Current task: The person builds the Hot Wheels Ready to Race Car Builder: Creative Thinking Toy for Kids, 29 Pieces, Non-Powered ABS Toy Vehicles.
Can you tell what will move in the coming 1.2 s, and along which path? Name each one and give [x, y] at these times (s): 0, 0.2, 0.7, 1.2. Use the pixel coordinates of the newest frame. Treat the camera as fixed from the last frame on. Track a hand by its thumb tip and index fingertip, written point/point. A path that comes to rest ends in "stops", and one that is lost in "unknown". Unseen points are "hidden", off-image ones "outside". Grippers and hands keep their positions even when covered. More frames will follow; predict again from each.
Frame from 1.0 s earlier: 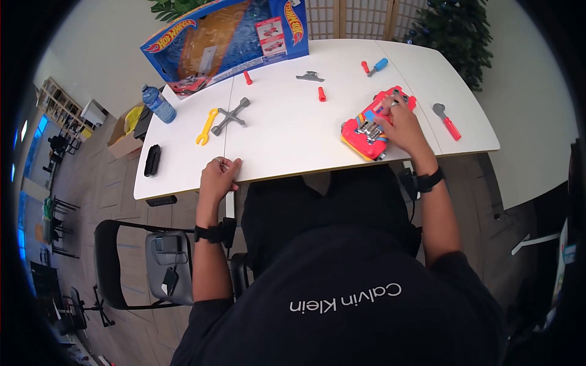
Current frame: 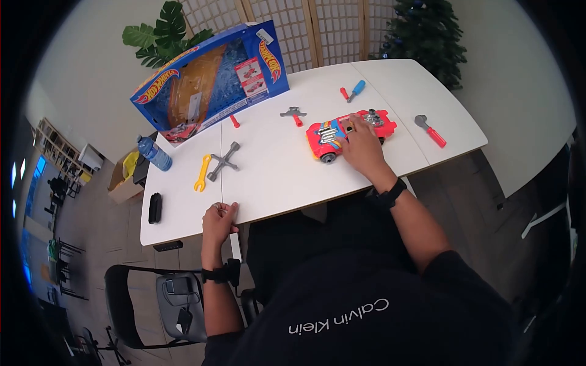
left hand: [235, 201]/[231, 211] [235, 202]/[231, 210] [148, 197]/[138, 202] [161, 207]/[155, 207]
right hand: [340, 135]/[347, 118] [343, 140]/[348, 120] [351, 168]/[355, 160] [352, 167]/[355, 160]

